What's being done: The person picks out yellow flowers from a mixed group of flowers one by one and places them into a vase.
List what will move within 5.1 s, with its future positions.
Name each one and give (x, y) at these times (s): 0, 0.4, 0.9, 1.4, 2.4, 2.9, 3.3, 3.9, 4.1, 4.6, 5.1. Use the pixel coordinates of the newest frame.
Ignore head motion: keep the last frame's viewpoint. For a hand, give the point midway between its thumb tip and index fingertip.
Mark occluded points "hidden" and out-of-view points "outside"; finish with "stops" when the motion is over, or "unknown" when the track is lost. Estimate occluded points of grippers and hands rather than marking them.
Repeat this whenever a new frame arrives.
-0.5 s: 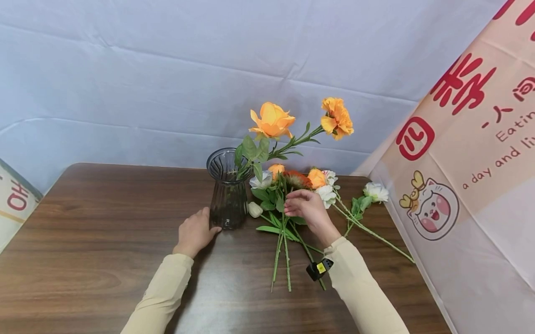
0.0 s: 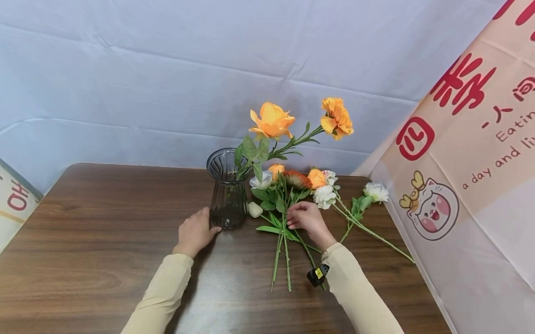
right hand: (294, 211) (293, 220) stops

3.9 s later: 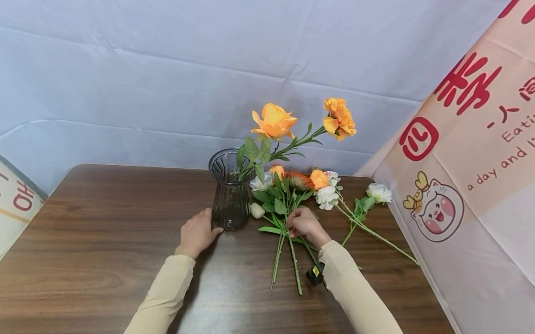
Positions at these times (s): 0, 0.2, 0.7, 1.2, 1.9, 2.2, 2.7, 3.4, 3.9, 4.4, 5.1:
yellow-orange rose with long stem: (286, 215) (286, 216) (286, 216) (286, 215) (289, 210) (292, 210) (296, 210) (303, 211) (308, 215) (309, 218) (312, 217)
right hand: (294, 224) (292, 224) (293, 226) (294, 224) (295, 220) (298, 219) (300, 217) (307, 217) (311, 219) (313, 224) (316, 221)

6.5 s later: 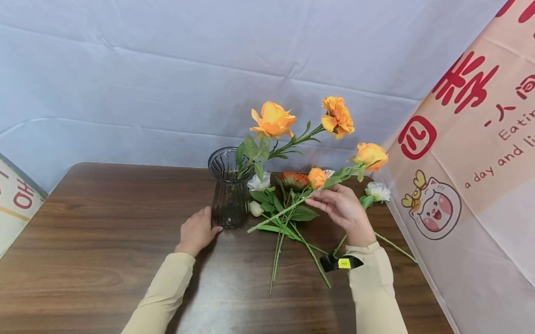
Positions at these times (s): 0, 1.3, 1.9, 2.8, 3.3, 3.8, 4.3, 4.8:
yellow-orange rose with long stem: (316, 191) (320, 155) (321, 154) (322, 146) (319, 144) (316, 141) (314, 139) (309, 138)
right hand: (326, 191) (331, 158) (332, 156) (330, 150) (320, 147) (311, 145) (303, 145) (295, 146)

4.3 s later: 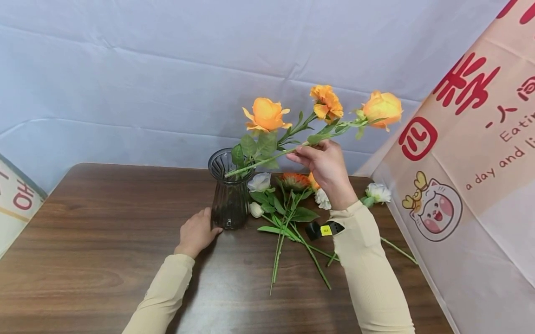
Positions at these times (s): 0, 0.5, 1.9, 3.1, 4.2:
yellow-orange rose with long stem: (314, 140) (309, 139) (305, 137) (294, 137) (277, 141)
right hand: (303, 146) (295, 147) (287, 149) (277, 155) (258, 166)

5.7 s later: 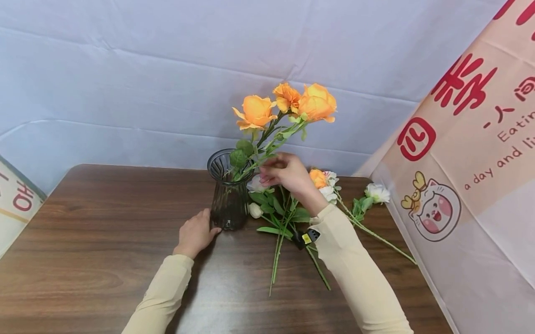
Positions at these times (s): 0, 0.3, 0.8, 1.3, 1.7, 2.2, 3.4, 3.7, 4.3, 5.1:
right hand: (267, 168) (275, 168) (286, 177) (293, 196) (297, 208) (299, 216) (294, 219) (293, 219) (295, 219) (298, 218)

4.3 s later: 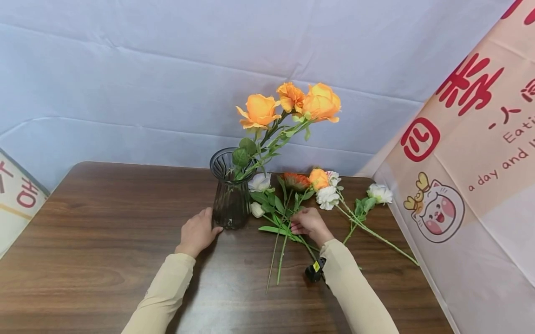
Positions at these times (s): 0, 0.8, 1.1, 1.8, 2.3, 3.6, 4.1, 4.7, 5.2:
yellow-orange rose with long stem: (295, 215) (296, 215) (296, 215) (299, 213) (301, 212) (304, 208) (308, 199) (310, 187) (311, 174)
right hand: (297, 218) (300, 218) (302, 218) (303, 215) (305, 212) (306, 209) (311, 203) (314, 189) (313, 176)

